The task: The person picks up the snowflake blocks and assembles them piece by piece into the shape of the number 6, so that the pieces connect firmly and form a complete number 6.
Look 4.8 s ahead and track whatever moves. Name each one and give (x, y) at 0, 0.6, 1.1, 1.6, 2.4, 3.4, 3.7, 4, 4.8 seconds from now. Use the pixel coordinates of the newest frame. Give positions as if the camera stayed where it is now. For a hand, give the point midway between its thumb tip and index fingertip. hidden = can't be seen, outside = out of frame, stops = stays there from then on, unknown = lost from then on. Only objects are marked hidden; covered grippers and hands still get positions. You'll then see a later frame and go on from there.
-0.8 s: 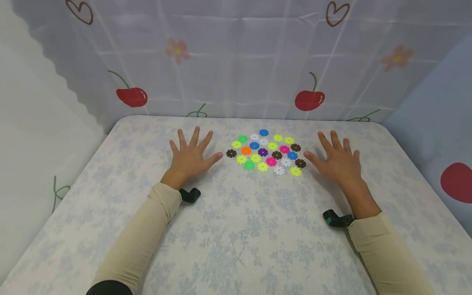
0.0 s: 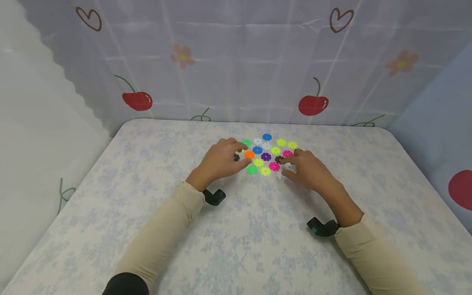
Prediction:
green snowflake block: (252, 170) (254, 169) (253, 171) (257, 169) (257, 175) (253, 177) (253, 178) (253, 179) (255, 181)
white snowflake block: (282, 175) (280, 174) (275, 173) (267, 170) (263, 175) (258, 172) (258, 172) (258, 174) (261, 177)
yellow snowflake block: hidden hidden hidden hidden hidden (297, 176) (297, 176) (292, 174) (271, 178)
left hand: (250, 155) (254, 170) (255, 169) (258, 168) (258, 173) (257, 174) (257, 175) (258, 175) (260, 179)
right hand: (284, 170) (283, 176) (279, 172) (272, 173) (269, 179) (299, 174) (299, 178) (295, 172) (273, 175)

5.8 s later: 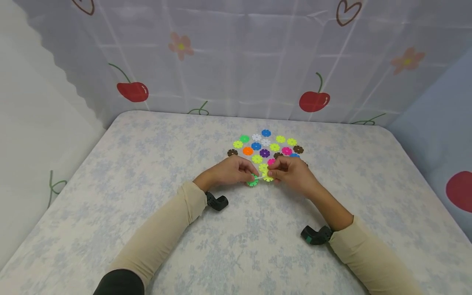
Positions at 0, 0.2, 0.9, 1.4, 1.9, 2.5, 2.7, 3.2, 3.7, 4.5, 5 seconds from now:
green snowflake block: (252, 182) (252, 182) (248, 183) (248, 182) (248, 182) (249, 183) (250, 183) (248, 186) (247, 189) stops
white snowflake block: (259, 178) (259, 178) (253, 177) (253, 176) (253, 176) (254, 177) (255, 178) (253, 181) (252, 183) stops
yellow snowflake block: (268, 176) (267, 176) (260, 173) (260, 172) (260, 172) (261, 173) (261, 174) (260, 176) (258, 178) stops
yellow snowflake block: (263, 168) (263, 168) (271, 174) (275, 177) (274, 178) (270, 174) (271, 174) (268, 176) stops
right hand: (270, 173) (272, 170) (275, 174) (279, 177) (279, 178) (276, 177) (277, 177) (274, 179) (272, 180) (270, 180) (298, 165)

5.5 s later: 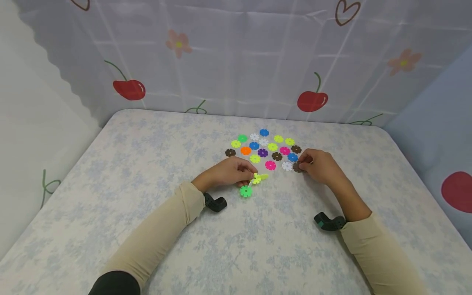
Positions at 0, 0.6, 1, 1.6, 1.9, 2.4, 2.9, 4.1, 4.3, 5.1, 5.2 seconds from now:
green snowflake block: (246, 191) (246, 191) (246, 192) (245, 192) (245, 192) (246, 193) (246, 193) (247, 194) (247, 194) (255, 205) (254, 206)
white snowflake block: (250, 184) (250, 184) (250, 184) (250, 184) (250, 184) (250, 184) (250, 184) (249, 185) (249, 186) (254, 197) (253, 197)
yellow snowflake block: (256, 179) (256, 179) (256, 179) (255, 179) (255, 179) (256, 179) (254, 179) (252, 179) (252, 179) (252, 188) (251, 189)
brown snowflake block: (297, 166) (273, 174) (273, 173) (270, 175) (269, 175) (269, 175) (269, 174) (264, 171) (264, 172) (260, 175) (260, 176)
pink snowflake block: (271, 166) (271, 166) (271, 166) (271, 166) (271, 166) (271, 166) (271, 166) (275, 174) (273, 174) (268, 175) (268, 175)
right hand: (300, 165) (278, 175) (277, 174) (274, 175) (274, 176) (273, 176) (275, 168) (280, 175) (279, 176) (274, 177) (274, 177)

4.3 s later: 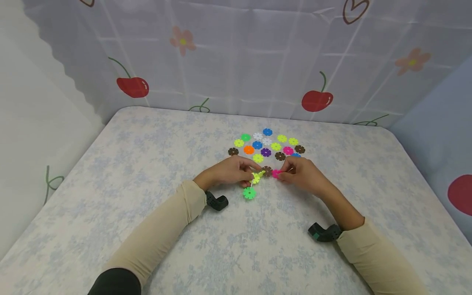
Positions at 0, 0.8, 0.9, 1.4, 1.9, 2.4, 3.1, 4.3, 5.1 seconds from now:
green snowflake block: (249, 193) (258, 205) (257, 205) (247, 204) (248, 205) (252, 207) (252, 207) (247, 206) (246, 206)
white snowflake block: (251, 185) (257, 196) (256, 196) (248, 196) (249, 196) (252, 198) (252, 198) (247, 198) (246, 198)
yellow snowflake block: (255, 179) (255, 187) (254, 188) (249, 187) (249, 188) (251, 189) (250, 189) stops
yellow snowflake block: (261, 174) (260, 179) (260, 179) (257, 182) stops
brown snowflake block: (267, 171) (263, 175) (263, 176) (263, 178) stops
pink snowflake block: (277, 174) (271, 175) (271, 175) (272, 178) stops
right hand: (282, 176) (278, 177) (277, 177) (276, 181) (275, 182) stops

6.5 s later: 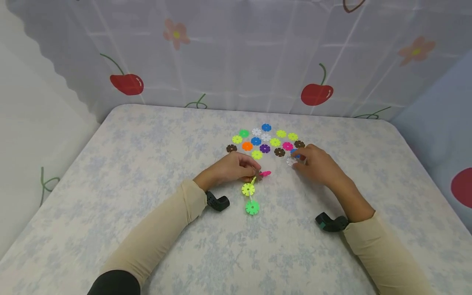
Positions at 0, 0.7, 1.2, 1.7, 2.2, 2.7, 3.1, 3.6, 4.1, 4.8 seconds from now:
green snowflake block: (252, 208) (255, 209) (255, 209) (254, 209) (252, 209) (251, 208) (252, 209) (259, 209) stops
pink snowflake block: (265, 174) (263, 173) (264, 173) (263, 174) (263, 174) (262, 174) (263, 175) (262, 172) (257, 173) (255, 175)
white snowflake block: (291, 161) (293, 163) (276, 173) (273, 171) (271, 172) (270, 173) (270, 173) (268, 170) (261, 170) (262, 171)
blue snowflake block: (294, 152) (294, 152) (294, 152) (294, 152) (294, 152) (294, 152) (294, 152) (294, 156) (299, 157) (274, 171)
right hand: (294, 162) (295, 165) (282, 171) (278, 169) (276, 170) (274, 172) (276, 168) (289, 158) (299, 158) (279, 170)

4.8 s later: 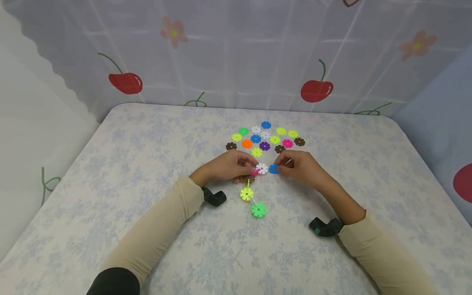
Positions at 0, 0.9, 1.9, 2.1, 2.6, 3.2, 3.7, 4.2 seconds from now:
brown snowflake block: (280, 148) (280, 148) (280, 148) (280, 148) (280, 148) (290, 162) (281, 168) (276, 170)
right hand: (279, 168) (274, 171) (274, 172) (278, 169) (289, 156) (293, 162) (285, 170) (279, 171)

